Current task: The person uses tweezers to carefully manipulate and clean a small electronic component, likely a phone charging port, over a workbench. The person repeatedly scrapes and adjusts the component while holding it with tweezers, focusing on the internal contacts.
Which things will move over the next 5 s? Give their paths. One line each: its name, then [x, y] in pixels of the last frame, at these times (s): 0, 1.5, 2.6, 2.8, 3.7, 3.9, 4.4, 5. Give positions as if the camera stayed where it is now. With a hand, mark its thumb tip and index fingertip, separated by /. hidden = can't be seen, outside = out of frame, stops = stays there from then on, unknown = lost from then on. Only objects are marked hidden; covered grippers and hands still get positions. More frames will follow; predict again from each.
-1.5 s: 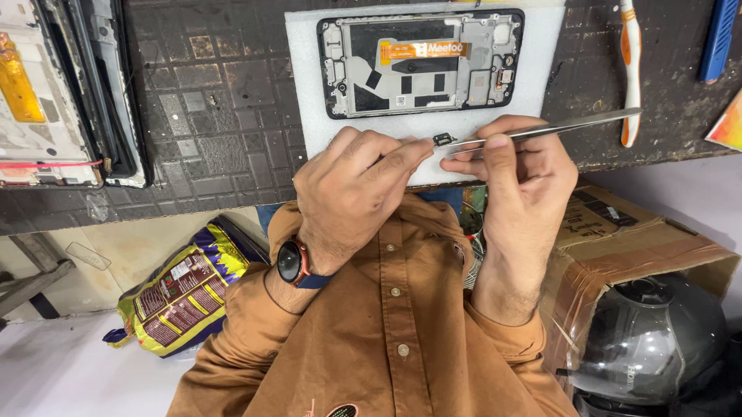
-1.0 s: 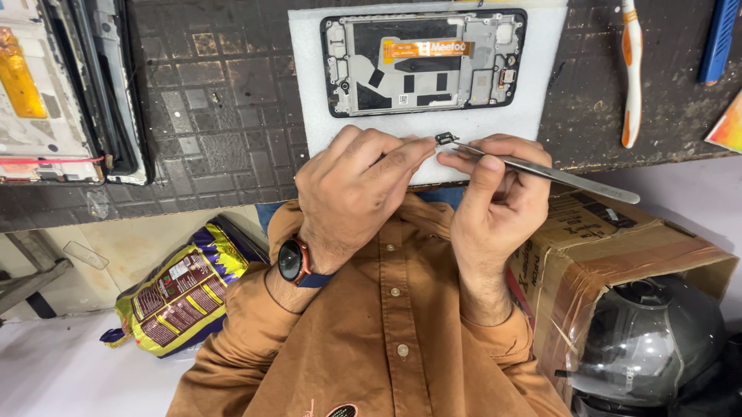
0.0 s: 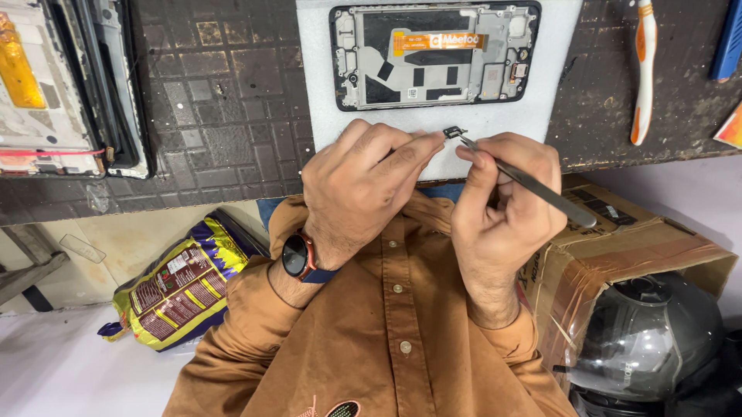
metal tweezers: [527, 182] [553, 180] [553, 160] [552, 156] [555, 167] [555, 172] [548, 167] [563, 146]
right hand: [484, 142]/[486, 149] [504, 159]/[508, 150] [491, 141]/[489, 138] [490, 139]/[486, 136] [495, 147]/[497, 140] [491, 143]/[492, 144] [479, 137]/[478, 139] [494, 134]/[480, 138]

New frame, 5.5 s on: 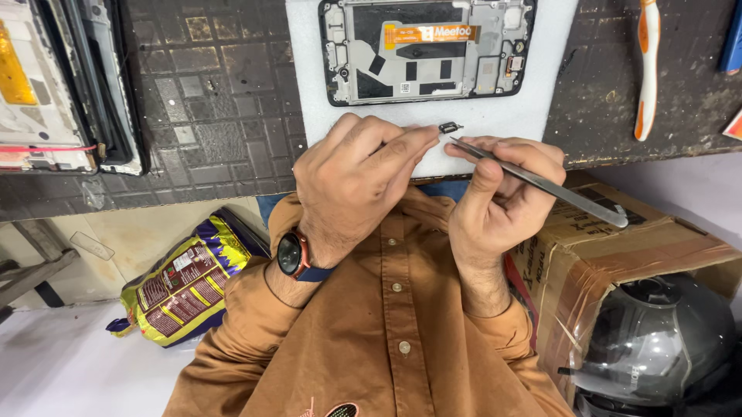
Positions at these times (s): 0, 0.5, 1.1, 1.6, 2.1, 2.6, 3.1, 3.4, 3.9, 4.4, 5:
metal tweezers: [538, 181] [542, 170] [537, 175] [523, 173] [545, 138] [549, 132] [549, 155] [548, 154] [538, 164] [550, 123] [558, 153]
right hand: [487, 161]/[507, 145] [494, 151]/[509, 142] [484, 148]/[502, 143] [474, 137]/[478, 138] [490, 122]/[491, 122] [502, 125]/[500, 123] [496, 138]/[500, 137] [495, 137]/[504, 133] [471, 143]/[476, 144] [482, 118]/[483, 125] [490, 135]/[495, 138]

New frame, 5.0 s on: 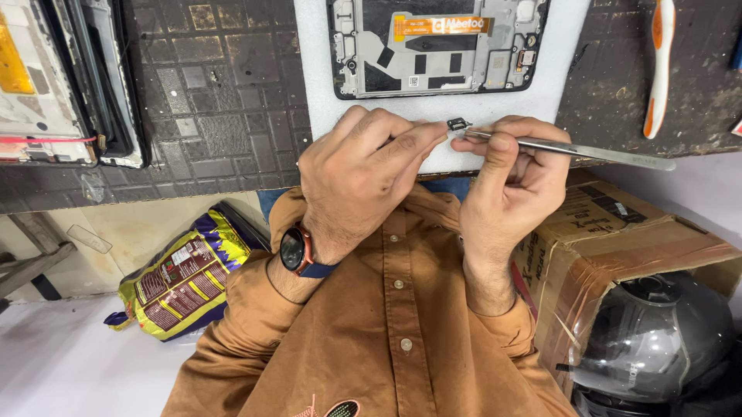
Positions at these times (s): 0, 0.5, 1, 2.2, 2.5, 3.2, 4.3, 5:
metal tweezers: [568, 149] [514, 189] [561, 137] [570, 157] [564, 157] [579, 153] [540, 177] [473, 200]
right hand: [499, 131]/[504, 134] [472, 134]/[473, 135] [487, 119]/[491, 117] [518, 157]/[525, 157] [503, 149]/[518, 141] [508, 141]/[521, 142] [475, 137]/[485, 139] [466, 139]/[468, 132]

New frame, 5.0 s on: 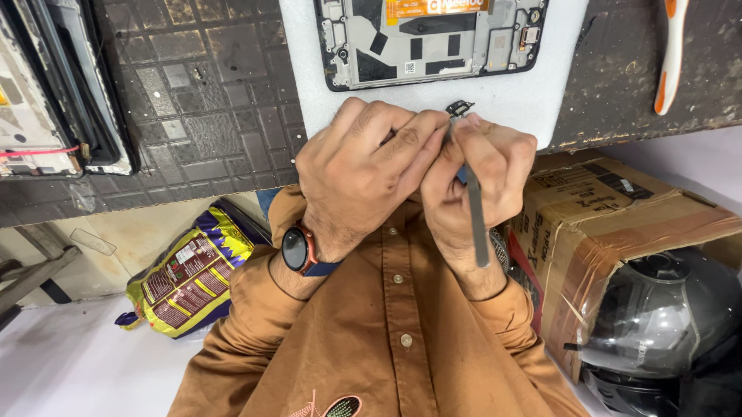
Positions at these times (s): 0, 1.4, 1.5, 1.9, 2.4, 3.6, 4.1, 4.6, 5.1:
metal tweezers: [473, 195] [438, 207] [439, 206] [453, 236] [488, 299] [677, 292] [604, 265] [606, 261] [619, 252]
small black charging port board: [457, 109] [462, 111] [461, 110] [459, 130] [467, 179] [457, 216] [466, 171] [471, 168] [472, 169]
left hand: [437, 126]/[437, 110] [438, 145]/[439, 125] [437, 144]/[439, 121] [440, 161]/[439, 141] [441, 208]/[454, 188] [446, 198]/[461, 192] [456, 153]/[479, 145] [460, 150]/[484, 139] [466, 150]/[487, 138]
right hand: [463, 131]/[465, 124] [448, 128]/[442, 129] [442, 127]/[442, 129] [444, 154]/[442, 159] [458, 207]/[461, 216] [585, 258]/[583, 210] [527, 196]/[559, 196] [524, 188]/[552, 193] [516, 176]/[551, 181]

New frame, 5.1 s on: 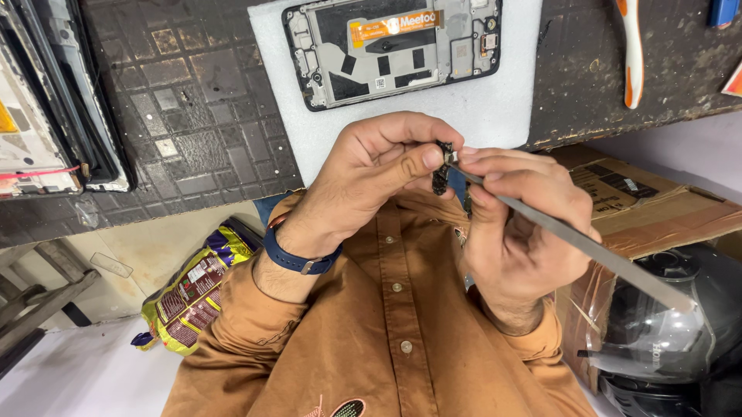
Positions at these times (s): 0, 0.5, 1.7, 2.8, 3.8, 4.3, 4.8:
metal tweezers: [570, 235] [526, 260] [506, 263] [628, 188] [534, 261] [559, 240] [497, 263]
small black charging port board: [443, 169] [441, 171] [456, 186] [446, 173] [442, 175] [441, 173] [453, 178]
left hand: [435, 152]/[455, 140] [432, 154]/[456, 148] [444, 169]/[463, 153] [428, 158]/[450, 150] [429, 157]/[449, 145] [436, 159]/[451, 158] [442, 163]/[463, 152]
right hand: [473, 172]/[504, 174] [460, 169]/[482, 179] [462, 194]/[482, 199] [547, 178]/[554, 160] [480, 209]/[511, 213] [479, 175]/[506, 181] [457, 188]/[486, 208]

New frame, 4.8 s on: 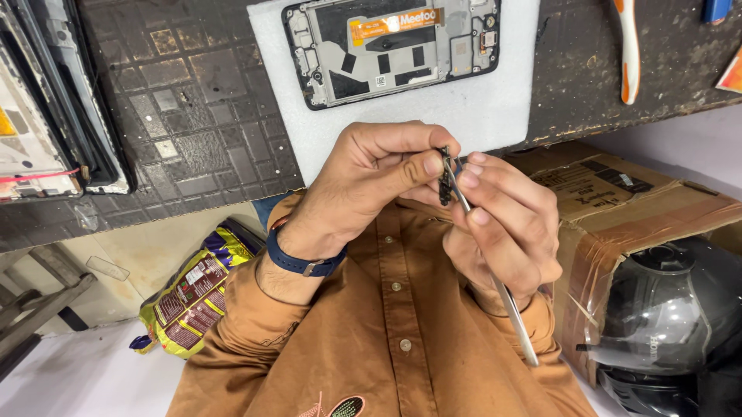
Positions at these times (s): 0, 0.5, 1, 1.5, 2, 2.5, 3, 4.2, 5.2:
metal tweezers: [492, 264] [487, 252] [528, 261] [528, 263] [546, 264] [560, 260] [551, 265] [554, 281] [574, 256]
right hand: [451, 188]/[480, 209] [457, 212]/[492, 213] [474, 212]/[510, 206] [476, 209]/[504, 202] [488, 210]/[523, 202] [488, 203]/[532, 202] [475, 190]/[507, 186] [469, 200]/[486, 196] [482, 183]/[504, 177]

